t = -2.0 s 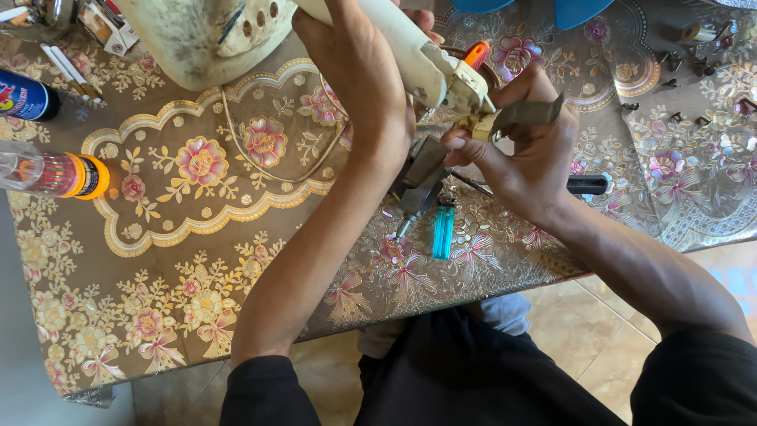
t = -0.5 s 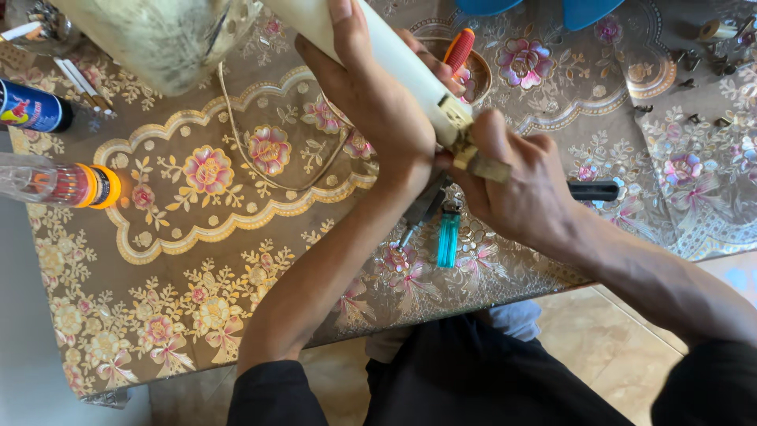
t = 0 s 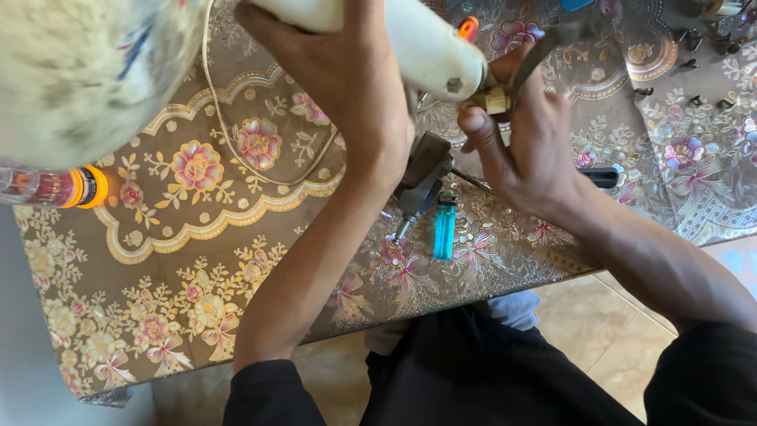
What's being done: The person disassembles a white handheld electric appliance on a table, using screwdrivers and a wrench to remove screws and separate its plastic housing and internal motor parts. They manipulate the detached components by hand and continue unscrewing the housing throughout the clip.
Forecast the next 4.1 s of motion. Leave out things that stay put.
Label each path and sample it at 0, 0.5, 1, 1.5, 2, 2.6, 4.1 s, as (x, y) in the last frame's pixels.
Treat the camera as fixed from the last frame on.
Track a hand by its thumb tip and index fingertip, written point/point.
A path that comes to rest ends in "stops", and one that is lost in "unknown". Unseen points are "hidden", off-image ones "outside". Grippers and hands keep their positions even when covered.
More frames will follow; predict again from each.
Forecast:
white appliance housing with cord: (396, 33) (399, 61) (381, 53) (386, 56) (385, 53) (384, 53) (368, 44)
cream plastic hinge joint with bent metal link: (494, 99) (477, 115) (479, 123) (492, 128) (509, 117) (503, 118) (456, 126)
right hand: (461, 106)/(486, 82) (450, 122)/(458, 103) (449, 123)/(464, 108) (458, 128)/(479, 111) (474, 123)/(494, 98) (472, 128)/(497, 106) (488, 114)/(489, 99)

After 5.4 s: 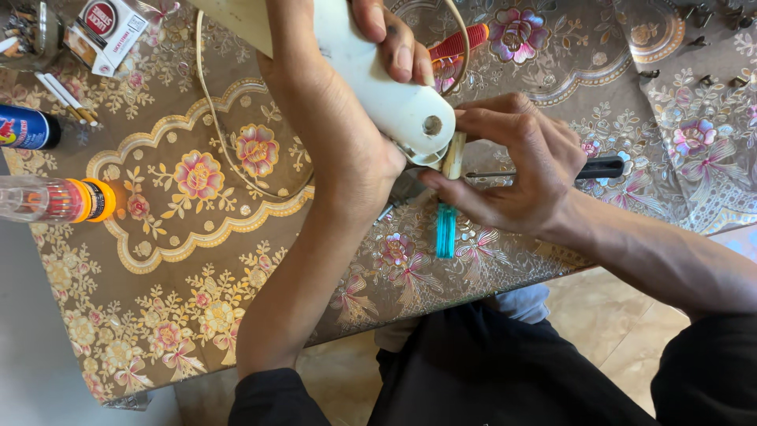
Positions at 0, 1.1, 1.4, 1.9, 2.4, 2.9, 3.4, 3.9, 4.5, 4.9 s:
white appliance housing with cord: (355, 57) (352, 75) (381, 71) (398, 81) (390, 70) (367, 70) (358, 71) (369, 65) (372, 66) (353, 57)
cream plastic hinge joint with bent metal link: (454, 155) (478, 170) (478, 173) (481, 140) (483, 135) (489, 126) (491, 134) (483, 129) (479, 126) (463, 113)
left hand: outside/(348, 28) outside/(378, 61) outside/(384, 44) outside/(386, 20) outside/(387, 22) outside/(379, 54) (314, 2)/(379, 58) outside/(383, 57) outside/(384, 50) outside/(347, 23)
right hand: (423, 167)/(473, 105) (441, 179)/(499, 130) (433, 182)/(487, 126) (446, 172)/(477, 100) (455, 171)/(481, 89) (457, 149)/(486, 84) (459, 143)/(492, 91) (452, 138)/(473, 85) (440, 160)/(472, 78) (462, 172)/(517, 44)

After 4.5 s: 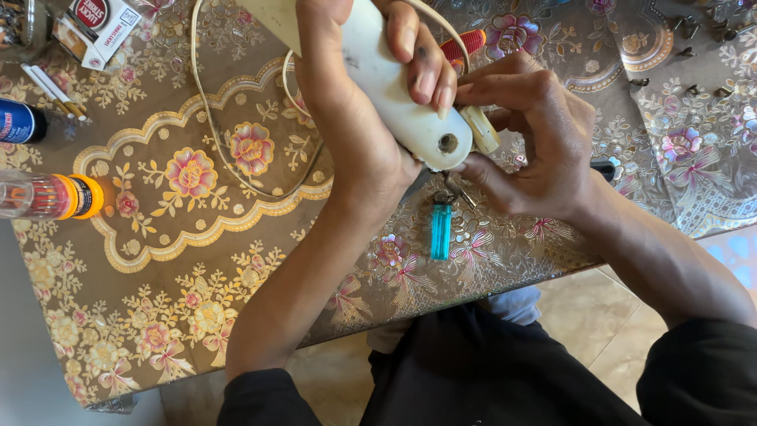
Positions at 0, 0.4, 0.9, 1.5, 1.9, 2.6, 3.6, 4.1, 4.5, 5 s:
white appliance housing with cord: (376, 69) (356, 59) (341, 55) (339, 55) (370, 61) (390, 70) (377, 66) (369, 60) stops
cream plastic hinge joint with bent metal link: (480, 130) (464, 117) (443, 97) (444, 99) (466, 124) (478, 161) (463, 139) (442, 157) (426, 166) (448, 158)
left hand: outside/(388, 53) outside/(351, 25) outside/(318, 4) outside outside/(351, 9) outside/(379, 18) outside outside outside/(359, 1) outside/(365, 20)
right hand: (441, 164)/(474, 83) (462, 176)/(520, 51) (502, 124)/(502, 59) (494, 130)/(486, 60) (435, 160)/(461, 78) (441, 189)/(478, 124) (499, 150)/(468, 130) (473, 145)/(457, 167) (448, 152)/(441, 173) (474, 139)/(464, 154)

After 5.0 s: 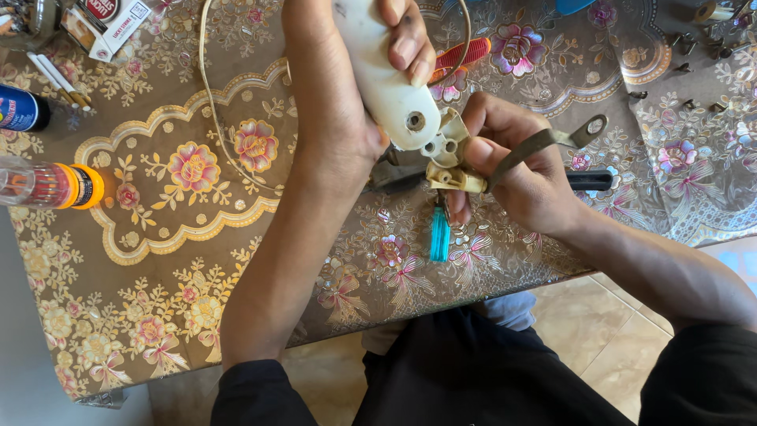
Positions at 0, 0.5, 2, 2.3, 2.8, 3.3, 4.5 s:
white appliance housing with cord: (376, 65) (374, 68) (392, 72) (373, 68) (381, 68) (367, 65) (352, 63)
cream plastic hinge joint with bent metal link: (451, 160) (447, 166) (473, 142) (453, 171) (455, 171) (449, 146) (454, 169)
left hand: outside/(374, 20) outside/(378, 18) outside/(387, 28) outside/(371, 22) outside/(373, 25) outside/(345, 12) (284, 7)/(366, 32)
right hand: (477, 141)/(466, 156) (473, 155)/(461, 162) (492, 118)/(479, 132) (474, 145)/(463, 162) (467, 141)/(459, 158) (473, 124)/(464, 118) (433, 161)/(472, 155)

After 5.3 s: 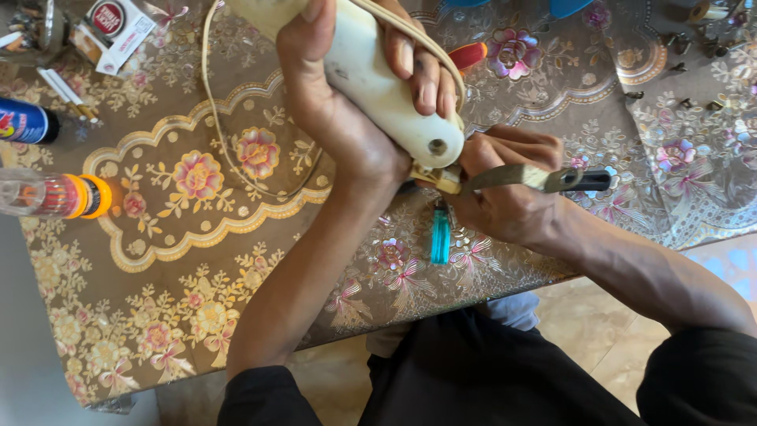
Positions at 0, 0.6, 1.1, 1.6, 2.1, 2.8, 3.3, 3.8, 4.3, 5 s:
white appliance housing with cord: (361, 69) (368, 74) (382, 81) (385, 75) (398, 74) (346, 56) (334, 53) (339, 51) (365, 55) (387, 70)
cream plastic hinge joint with bent metal link: (441, 179) (440, 180) (441, 181) (450, 172) (447, 164) (405, 135) (392, 126) (395, 127) (415, 138) (434, 152)
left hand: (307, 6)/(390, 65) outside/(386, 42) outside/(397, 45) outside/(393, 30) outside/(411, 58) outside/(346, 19) outside/(337, 15) outside/(341, 16) outside/(367, 16) outside/(388, 35)
right hand: (433, 168)/(468, 168) (449, 179)/(476, 171) (455, 176)/(481, 168) (475, 166)/(484, 156) (437, 175)/(460, 147) (448, 146)/(477, 100) (446, 124)/(468, 113) (440, 127)/(457, 110) (461, 149)/(456, 84) (454, 155)/(468, 101)

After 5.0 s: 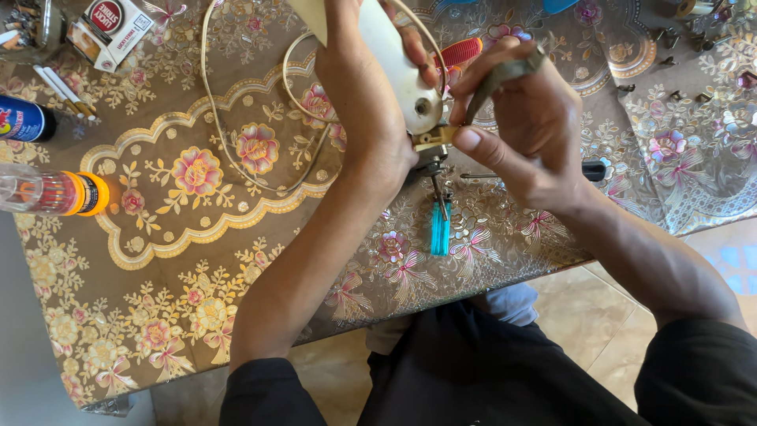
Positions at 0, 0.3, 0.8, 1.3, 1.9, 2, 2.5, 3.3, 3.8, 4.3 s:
white appliance housing with cord: (390, 57) (391, 54) (397, 57) (369, 47) (406, 55) (407, 55) (408, 57) (418, 67) (418, 67) (380, 53)
cream plastic hinge joint with bent metal link: (438, 136) (438, 131) (443, 135) (420, 121) (440, 148) (438, 148) (434, 151) (446, 161) (445, 160) (416, 141)
left hand: outside/(391, 22) outside/(389, 23) outside/(395, 28) outside/(363, 10) outside/(418, 19) outside/(424, 21) outside/(432, 20) outside/(438, 38) outside/(439, 27) outside/(418, 22)
right hand: (457, 138)/(471, 84) (443, 144)/(472, 112) (443, 148)/(473, 136) (431, 160)/(478, 81) (436, 145)/(458, 127) (448, 134)/(454, 129) (458, 139)/(449, 132) (454, 141)/(462, 146) (463, 137)/(461, 138) (554, 138)/(665, 19)

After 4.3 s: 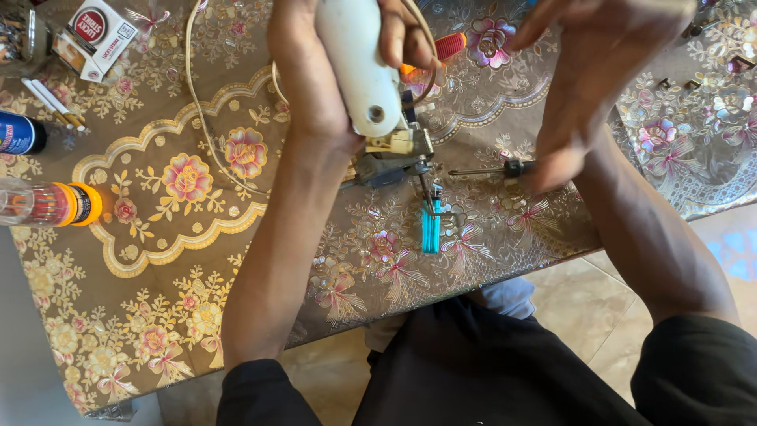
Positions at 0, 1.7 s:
left hand: outside/(391, 20) (318, 15)/(352, 47)

